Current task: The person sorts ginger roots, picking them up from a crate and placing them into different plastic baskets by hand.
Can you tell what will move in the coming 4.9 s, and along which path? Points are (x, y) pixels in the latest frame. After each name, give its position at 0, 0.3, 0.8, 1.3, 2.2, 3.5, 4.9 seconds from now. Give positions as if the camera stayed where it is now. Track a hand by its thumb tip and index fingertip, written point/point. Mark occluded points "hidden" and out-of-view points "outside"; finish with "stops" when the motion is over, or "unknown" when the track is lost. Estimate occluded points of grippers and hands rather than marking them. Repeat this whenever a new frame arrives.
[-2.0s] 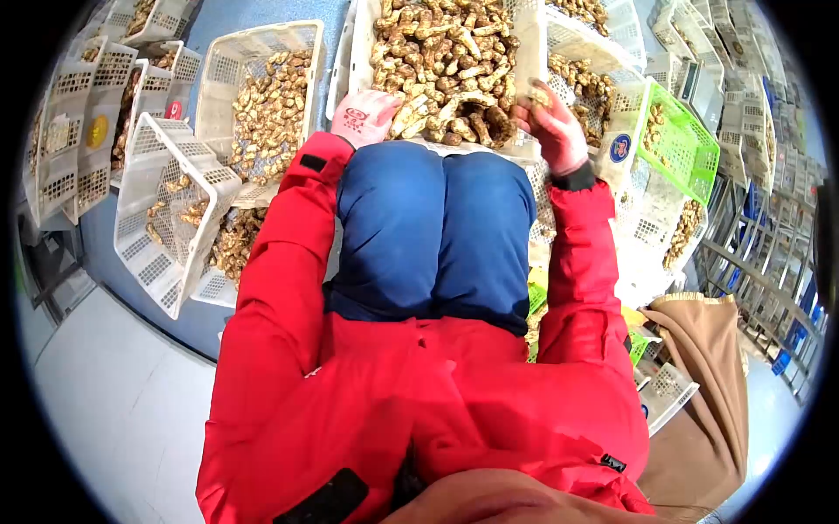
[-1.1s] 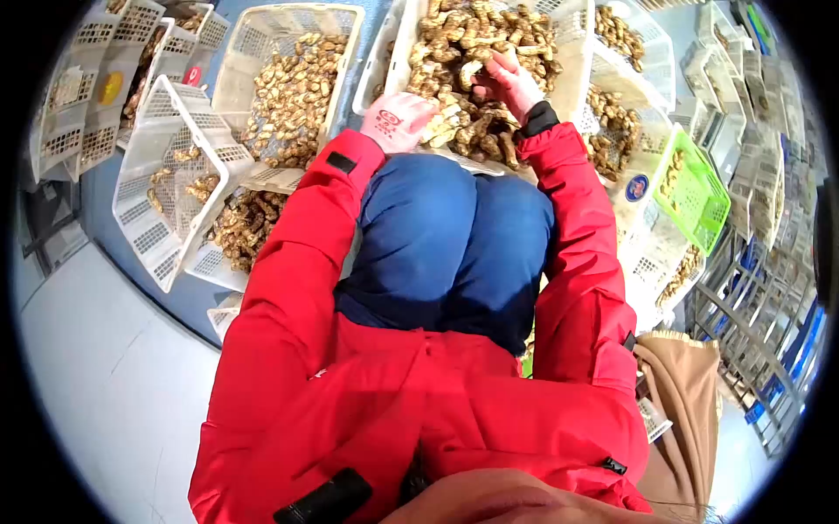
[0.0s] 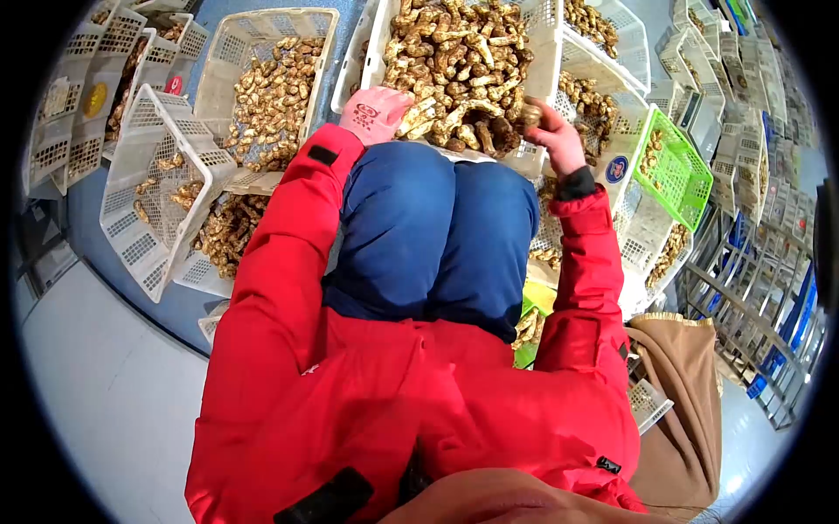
small tan ginger piece: hidden hidden hidden (471, 42) (587, 165) hidden hidden
knobbed pale ginger piece: hidden hidden hidden hidden hidden (355, 72) (383, 60)
left hand: (402, 110)/(410, 101) (401, 110)/(411, 100) (402, 110)/(411, 102) (402, 110)/(411, 102) (404, 110)/(411, 101) (378, 77)/(396, 76) (375, 94)/(393, 89)
right hand: (529, 133)/(530, 102) (455, 55)/(447, 37) (459, 60)/(447, 37) (490, 46)/(481, 26) (582, 161)/(582, 153) (403, 89)/(391, 64) (459, 59)/(444, 45)

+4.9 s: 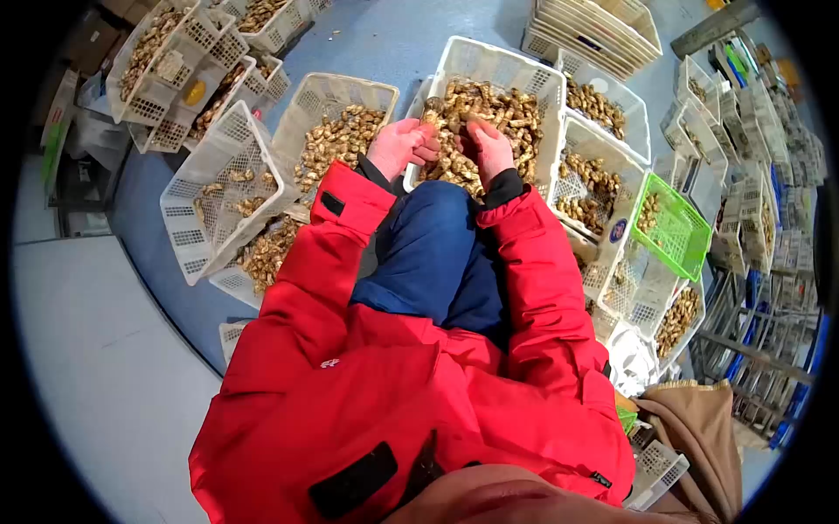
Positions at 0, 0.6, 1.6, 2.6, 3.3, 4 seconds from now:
knobbed pale ginger piece: (431, 114) (441, 134) (578, 183) hidden hidden hidden
short mottled brown ginger piece: hidden hidden hidden hidden (498, 144) (471, 127)
left hand: (425, 133)/(436, 134) (412, 143)/(419, 146) (373, 158)/(382, 163) (411, 167)/(418, 168) (407, 165)/(412, 166) (459, 130)/(468, 146)
right hand: (477, 120)/(469, 113) (452, 123)/(447, 110) (573, 188)/(575, 180) (521, 154)/(524, 144) (507, 153)/(504, 138) (479, 136)/(473, 115)

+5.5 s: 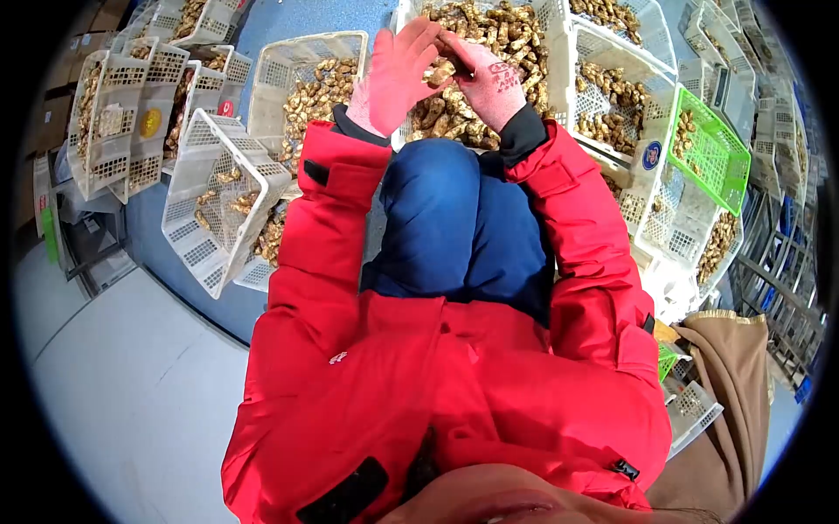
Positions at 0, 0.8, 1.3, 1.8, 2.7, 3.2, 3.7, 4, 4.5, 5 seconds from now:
short mottled brown ginger piece: (442, 71) (443, 67) (440, 64) (443, 57) (670, 196) hidden hidden hidden hidden hidden
round-headed tan ginger piece: hidden hidden hidden hidden hidden hidden (513, 57) (403, 46) (385, 68) (314, 168)
left hand: (382, 31)/(428, 21) (401, 49)/(423, 27) (384, 48)/(415, 27) (384, 47)/(415, 25) (375, 89)/(393, 86) (402, 111)/(412, 97) (425, 96)/(437, 91) (418, 66)/(429, 61) (391, 77)/(405, 74) (314, 176)/(325, 175)
right hand: (459, 72)/(446, 36) (458, 70)/(457, 41) (456, 69)/(450, 38) (461, 65)/(450, 44) (659, 186)/(674, 178) (530, 73)/(527, 66) (500, 67)/(509, 47) (448, 73)/(444, 40) (521, 63)/(517, 54) (513, 111)/(505, 94)

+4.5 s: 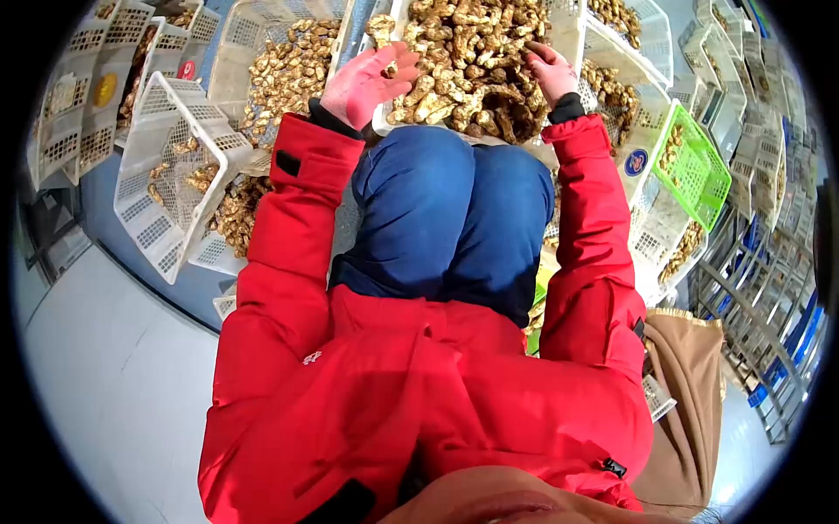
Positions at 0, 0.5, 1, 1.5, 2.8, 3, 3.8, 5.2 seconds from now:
round-headed tan ginger piece: (383, 38) (281, 145) hidden hidden hidden hidden hidden hidden
long pale ginger piece with brown knob: hidden hidden (479, 25) (323, 80) (344, 59) (368, 42) (309, 75) (218, 163)
long slender pale ginger piece: hidden hidden hidden hidden (475, 43) (434, 46) (361, 100) (268, 210)
left hand: (390, 50)/(405, 49) (281, 156)/(293, 153) (403, 67)/(416, 59) (334, 92)/(346, 88) (350, 75)/(375, 71) (373, 55)/(393, 43) (322, 94)/(327, 70) (259, 200)/(279, 164)
right hand: (529, 54)/(525, 44) (509, 102)/(502, 82) (485, 49)/(500, 16) (500, 80)/(494, 76) (505, 41)/(496, 33) (484, 42)/(473, 29) (385, 114)/(383, 86) (310, 201)/(302, 154)

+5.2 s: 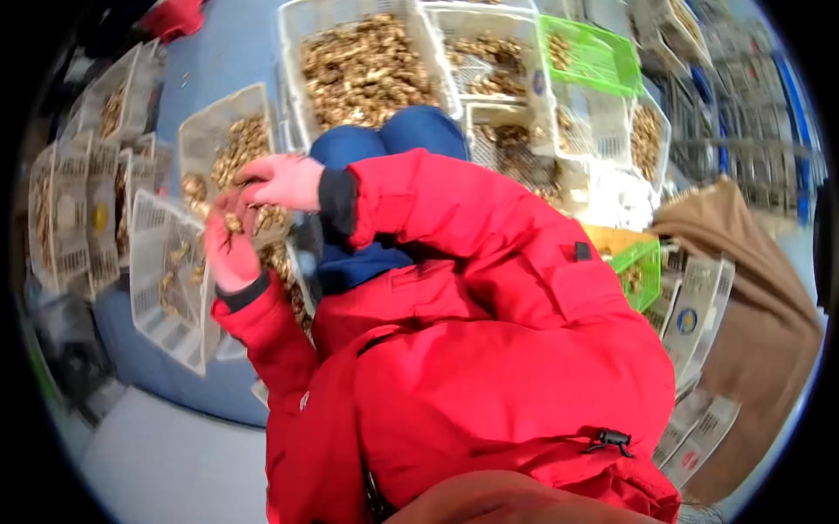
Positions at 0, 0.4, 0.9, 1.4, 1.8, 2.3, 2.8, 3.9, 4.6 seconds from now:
long pale ginger piece with brown knob: (198, 198) (272, 120) (270, 132) (273, 139) (292, 139) hidden hidden hidden hidden
long slender pale ginger piece: (235, 220) (316, 160) hidden hidden hidden hidden hidden hidden hidden
thick pale ginger piece: hidden hidden hidden hidden hidden hidden (399, 58) (330, 67) (326, 82)
left hand: (226, 213)/(234, 192) (291, 151)/(306, 127) (296, 144)/(290, 138) (302, 160)/(294, 149) (300, 162)/(314, 154) (277, 140)/(288, 129) (281, 83)/(248, 13) (321, 80)/(316, 69) (304, 82)/(318, 71)
right hand: (255, 200)/(246, 181) (323, 172)/(306, 156) (317, 147)/(305, 142) (289, 153)/(287, 141) (297, 119)/(281, 121) outside (392, 56)/(394, 54) (346, 68)/(338, 54) (331, 82)/(321, 64)

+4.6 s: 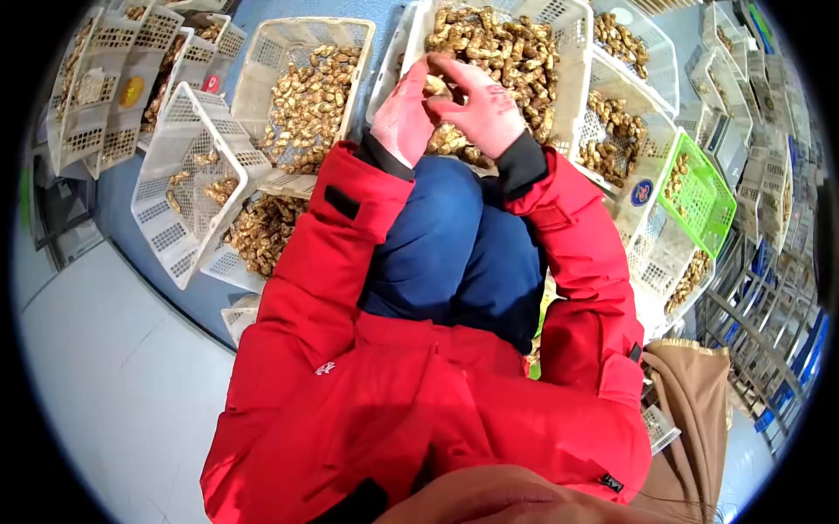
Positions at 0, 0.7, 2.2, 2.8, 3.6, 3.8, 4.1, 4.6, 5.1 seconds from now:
brown-tipped ginger piece: hidden hidden (590, 126) (299, 210) hidden hidden hidden hidden hidden
small tan ginger piece: hidden hidden hidden (526, 92) (376, 109) (278, 229) hidden hidden hidden
plump brown ginger piece: hidden hidden hidden hidden hidden hidden (512, 82) (427, 106) hidden
small brown ginger piece: hidden hidden hidden hidden hidden hidden hidden (486, 54) (501, 79)
left hand: (410, 71)/(434, 63) (384, 98)/(405, 95) (389, 86)/(409, 84) (285, 194)/(294, 189) (369, 123)/(381, 126) (272, 216)/(283, 211) (312, 152)/(323, 143) (417, 89)/(425, 81) (408, 104)/(419, 80)
right hand: (445, 96)/(443, 63) (572, 149)/(583, 130) (589, 133)/(581, 124) (518, 96)/(528, 84) (519, 75)/(515, 65) (500, 91)/(518, 93) (502, 90)/(507, 86) (482, 62)/(472, 48) (505, 89)/(499, 68)

